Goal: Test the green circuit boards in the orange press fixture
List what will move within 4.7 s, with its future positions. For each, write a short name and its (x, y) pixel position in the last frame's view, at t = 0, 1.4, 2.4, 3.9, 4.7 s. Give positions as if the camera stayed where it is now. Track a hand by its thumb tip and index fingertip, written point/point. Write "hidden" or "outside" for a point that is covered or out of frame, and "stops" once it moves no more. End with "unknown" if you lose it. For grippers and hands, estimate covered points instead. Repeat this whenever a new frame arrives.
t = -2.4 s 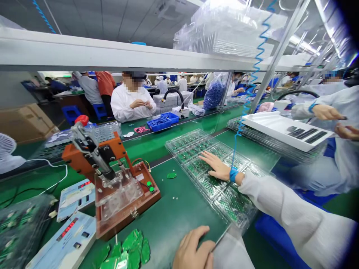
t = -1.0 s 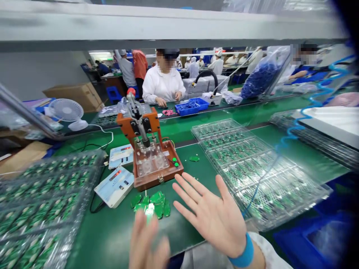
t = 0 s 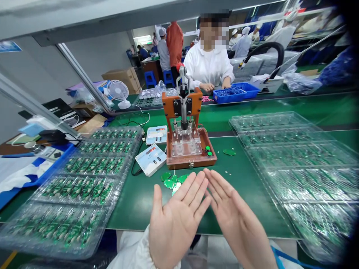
red-handled press lever: (180, 67) (180, 67) (180, 67) (180, 67) (182, 48)
green circuit board: hidden hidden (174, 185) (179, 149) (179, 149)
green circuit board: hidden hidden (186, 187) (191, 147) (191, 148)
left hand: (158, 183)/(196, 174) (209, 231)/(228, 218) (176, 200)/(179, 197) (179, 153)/(180, 150) (194, 178)/(195, 175)
right hand: (235, 188)/(214, 172) (194, 222)/(184, 213) (186, 198)/(183, 188) (195, 149)/(190, 145) (170, 24)/(167, 28)

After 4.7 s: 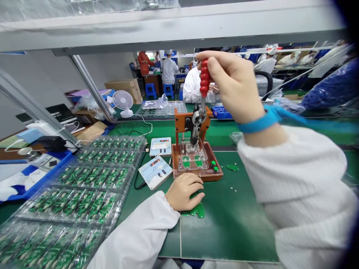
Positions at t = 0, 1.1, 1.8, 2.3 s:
red-handled press lever: (205, 77) (203, 133) stops
left hand: (204, 193)/(204, 191) (206, 189)/(207, 189) (164, 174)/(163, 150) (160, 174)/(159, 150)
right hand: (202, 61)/(194, 61) (207, 146)/(204, 132) (211, 144)/(204, 132) (210, 145)/(203, 133)

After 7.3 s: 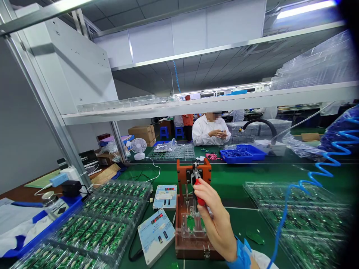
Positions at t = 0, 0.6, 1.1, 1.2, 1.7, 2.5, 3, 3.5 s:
red-handled press lever: (200, 191) (199, 191) (193, 145) stops
green circuit board: (191, 223) (191, 223) (191, 223) (191, 223) (191, 223) (200, 252) outside outside
green circuit board: hidden (205, 225) (205, 225) (205, 225) (205, 225) (213, 253) outside outside
right hand: (199, 205)/(193, 192) (204, 198)/(195, 187) (191, 136)/(188, 141) (190, 139)/(188, 146) (221, 179)/(221, 176) (214, 247)/(212, 242) outside outside

